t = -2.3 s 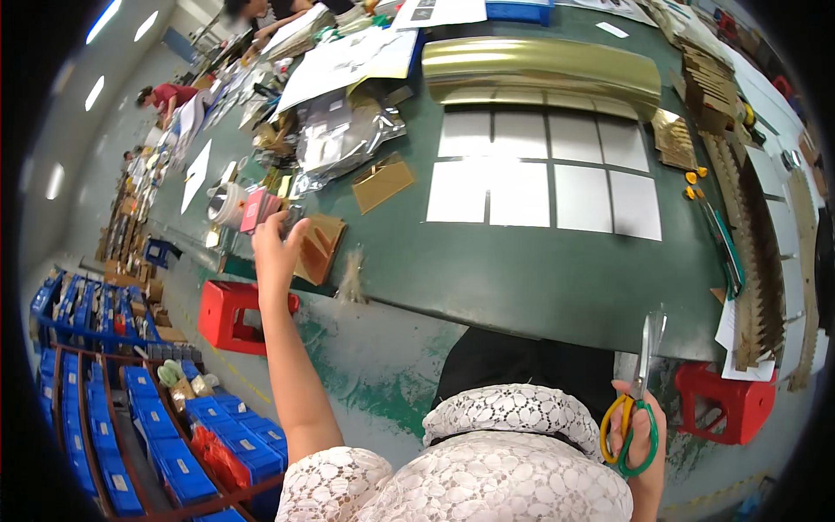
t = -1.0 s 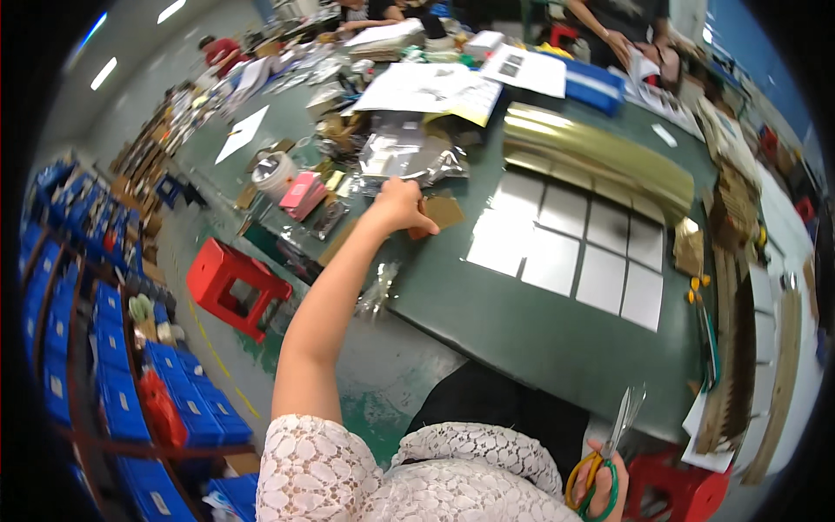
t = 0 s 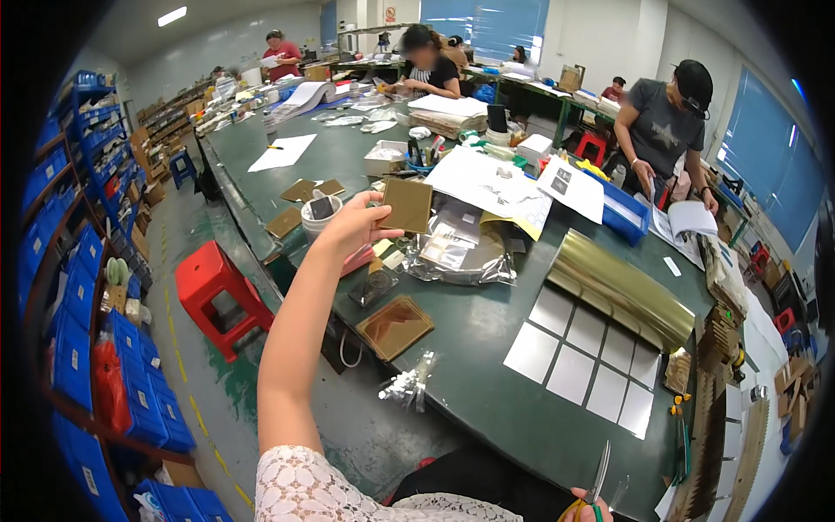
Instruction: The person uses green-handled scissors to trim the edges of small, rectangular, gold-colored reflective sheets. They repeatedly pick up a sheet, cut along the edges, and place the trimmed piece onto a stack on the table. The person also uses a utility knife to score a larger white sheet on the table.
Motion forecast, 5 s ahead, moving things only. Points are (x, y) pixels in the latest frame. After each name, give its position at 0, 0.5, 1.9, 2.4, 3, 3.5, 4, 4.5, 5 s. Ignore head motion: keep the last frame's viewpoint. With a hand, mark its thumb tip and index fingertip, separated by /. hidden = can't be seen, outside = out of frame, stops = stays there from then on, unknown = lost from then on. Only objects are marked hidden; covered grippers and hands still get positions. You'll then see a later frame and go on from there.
green and yellow handled scissors: (591, 501) (587, 508) (577, 499) (609, 507) (656, 484) (662, 472) stops
green utility knife: (682, 444) (682, 444) (682, 444) (682, 444) (682, 444) (682, 444) (682, 444) (682, 424) (679, 396)
small gold reflective sheet: (406, 205) (522, 309) hidden hidden hidden hidden hidden hidden hidden
strip of white rectangular panels: (587, 384) (587, 384) (587, 384) (587, 384) (587, 384) (587, 384) (590, 383) (569, 380) (570, 386)
left hand: (389, 207)/(390, 200) (488, 311)/(505, 292) (396, 192)/(397, 187) (535, 352)/(545, 345) (552, 426)/(567, 412) (554, 454)/(567, 446) (557, 417)/(563, 415) (532, 349)/(538, 351) (522, 322)/(521, 320)
right hand: (586, 515)/(584, 497) (579, 509)/(575, 496) (569, 504)/(567, 489) (594, 510)/(607, 492) (645, 494)/(667, 473) (604, 438)/(607, 433) (604, 429)/(607, 425) (676, 439)/(686, 434) (681, 412)/(688, 400)

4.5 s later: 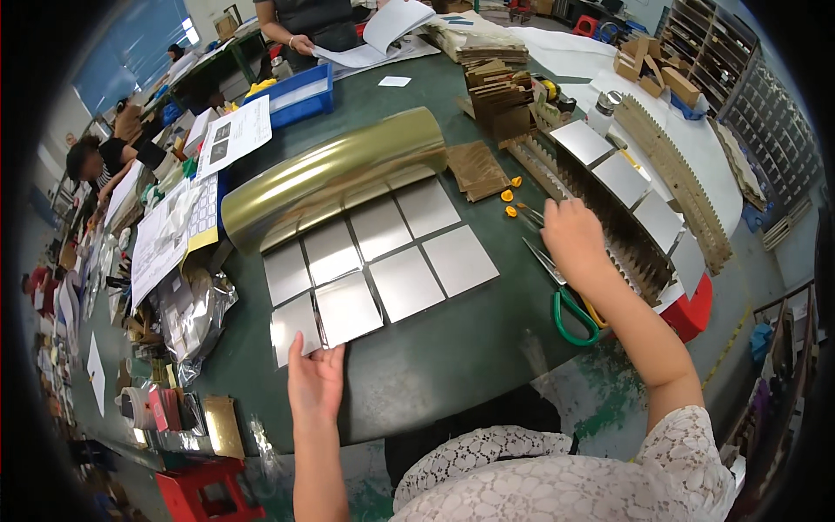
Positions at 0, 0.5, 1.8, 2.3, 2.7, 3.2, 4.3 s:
green utility knife: (538, 217) (487, 217) (301, 274) (324, 258) (364, 235) (372, 236) (416, 200)
left hand: (298, 335)/(312, 323) (279, 314)/(283, 306) (293, 310)/(286, 296) (289, 309)/(286, 296) (286, 310)/(285, 301) (330, 354)/(330, 334) (390, 307)/(410, 306)
right hand: (549, 231)/(556, 218) (513, 224)/(508, 205) (312, 282)/(298, 280) (338, 261)/(326, 262) (373, 243)/(365, 243) (383, 242)/(375, 245) (426, 210)/(423, 213)

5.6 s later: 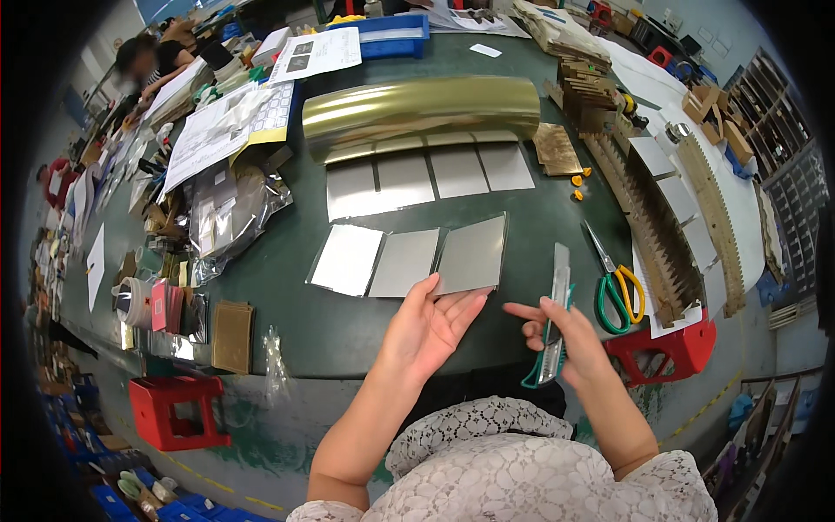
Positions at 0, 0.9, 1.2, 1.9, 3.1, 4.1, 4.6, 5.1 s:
green and yellow handled scissors: (613, 278) (613, 278) (613, 278) (613, 278) (523, 414) (467, 416) (430, 407) (433, 414)
green utility knife: (553, 326) (612, 335) (612, 329) (601, 211) (614, 238) stops
strip of white rectangular panels: (424, 261) (458, 292) (439, 310) (446, 329) (433, 318) (433, 321) (430, 313) (438, 290)
left hand: (436, 276)/(463, 273) (358, 287)/(381, 275) (320, 293)/(324, 284) (377, 410)/(385, 400) (360, 377)/(363, 371) (361, 379)/(363, 370) (358, 384)/(361, 373) (348, 398)/(347, 382)
right hand: (547, 298)/(540, 305) (568, 333)/(595, 330) (571, 345)/(590, 337) (605, 224)/(611, 210) (525, 450)/(513, 413) (483, 455)/(462, 424) (435, 436)/(422, 413) (447, 424)/(421, 413)

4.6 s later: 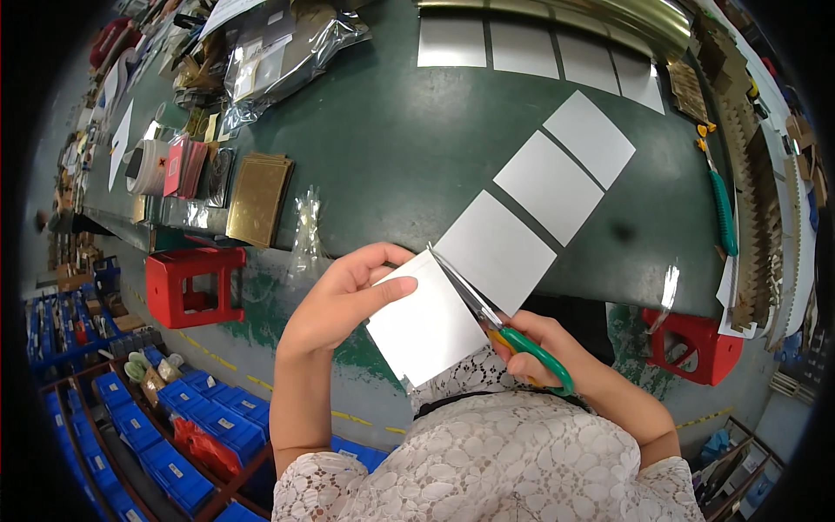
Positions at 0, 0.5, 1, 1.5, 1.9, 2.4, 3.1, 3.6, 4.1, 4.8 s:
green and yellow handled scissors: (504, 334) (511, 348) (708, 322) (724, 348) (667, 381) (669, 382) (668, 381) (664, 378) (663, 376) (687, 360)
strip of white rectangular panels: (528, 209) (546, 183) stops
small gold sheet with white back: (424, 320) (423, 322) (626, 313) (630, 298) (635, 276) (633, 288) (638, 293) (637, 293) (639, 291) (622, 347)
left hand: (414, 281)/(420, 267) (400, 301)/(403, 277) (591, 378)/(638, 340) (623, 306)/(627, 287) (630, 282)/(628, 262) (627, 296)/(626, 277) (632, 299)/(631, 285) (633, 298)/(631, 288) (636, 297)/(633, 287) (621, 351)/(623, 328)
right hand: (493, 370)/(480, 333) (518, 361)/(483, 335) (656, 330)/(672, 280) (695, 371)/(678, 314) (617, 413)/(630, 359) (625, 412)/(628, 358) (622, 412)/(628, 360) (622, 406)/(623, 361) (622, 404)/(622, 361) (666, 368)/(640, 353)

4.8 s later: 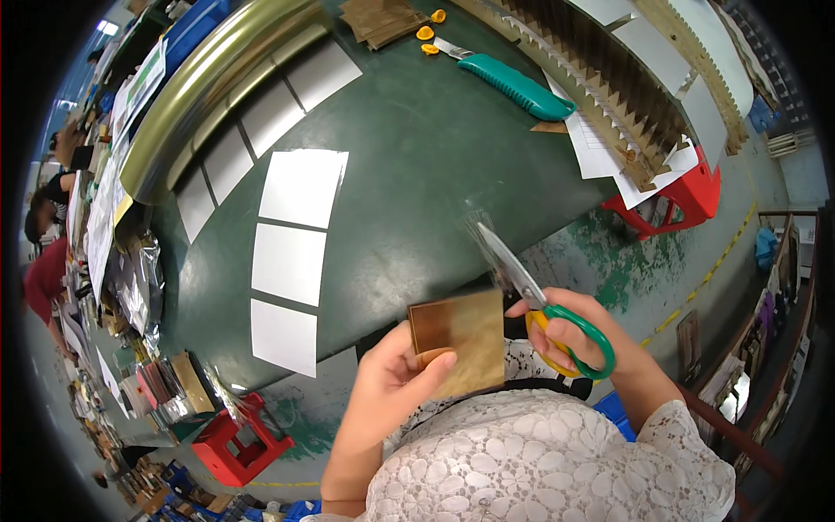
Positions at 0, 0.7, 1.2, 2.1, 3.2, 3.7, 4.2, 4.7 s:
green and yellow handled scissors: (545, 313) (557, 308) (546, 344) (547, 338) (546, 325) (546, 316) (540, 304) (533, 351)
small gold sheet with white back: (458, 342) (421, 305) (419, 301) (427, 302) (447, 303) (471, 379) (425, 306) (394, 293)
left hand: (454, 349)/(452, 320) (407, 319)/(408, 293) (402, 311)/(408, 294) (413, 313)/(419, 296) (431, 313)/(439, 297) (464, 380)/(465, 366) (401, 312)/(412, 285) (371, 300)/(381, 272)
right hand: (544, 324)/(520, 313) (528, 351)/(522, 286) (526, 402)/(513, 322) (525, 392)/(515, 317) (525, 372)/(518, 322) (531, 345)/(515, 312) (507, 343)/(502, 284) (511, 402)/(501, 330)

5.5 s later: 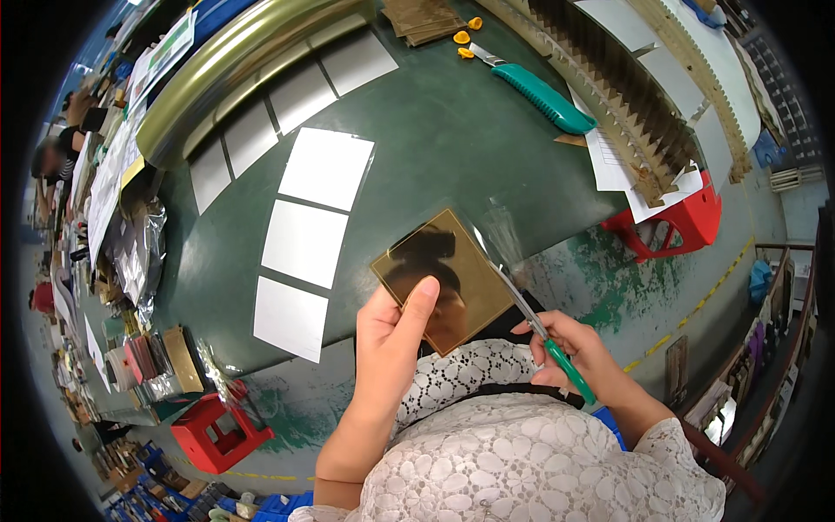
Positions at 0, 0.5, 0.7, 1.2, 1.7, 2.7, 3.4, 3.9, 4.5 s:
green and yellow handled scissors: (548, 342) (553, 306) (563, 308) (546, 355) (545, 345) (542, 315) (550, 303) (537, 325) (471, 368)
strip of white rectangular panels: (305, 244) (305, 244) (305, 244) (305, 244) (305, 244) (305, 244) (305, 244) (305, 244) (321, 253)
small gold sheet with white back: (442, 281) (462, 329) (431, 314) (401, 287) (429, 292) (459, 285) (208, 320) (168, 370) (168, 370)
left hand: (425, 281)/(436, 266) (460, 360)/(452, 311) (410, 333)/(401, 322) (371, 284)/(392, 271) (406, 297)/(416, 284) (438, 286)/(452, 282) (202, 316)/(191, 308) (189, 355)/(170, 351) (323, 364)/(337, 367)
right hand: (525, 387)/(521, 330) (555, 314)/(529, 311) (565, 330)/(537, 305) (525, 403)/(515, 335) (525, 399)/(513, 319) (525, 347)/(516, 308) (576, 303)/(527, 293) (552, 335)/(512, 300) (471, 410)/(452, 365)

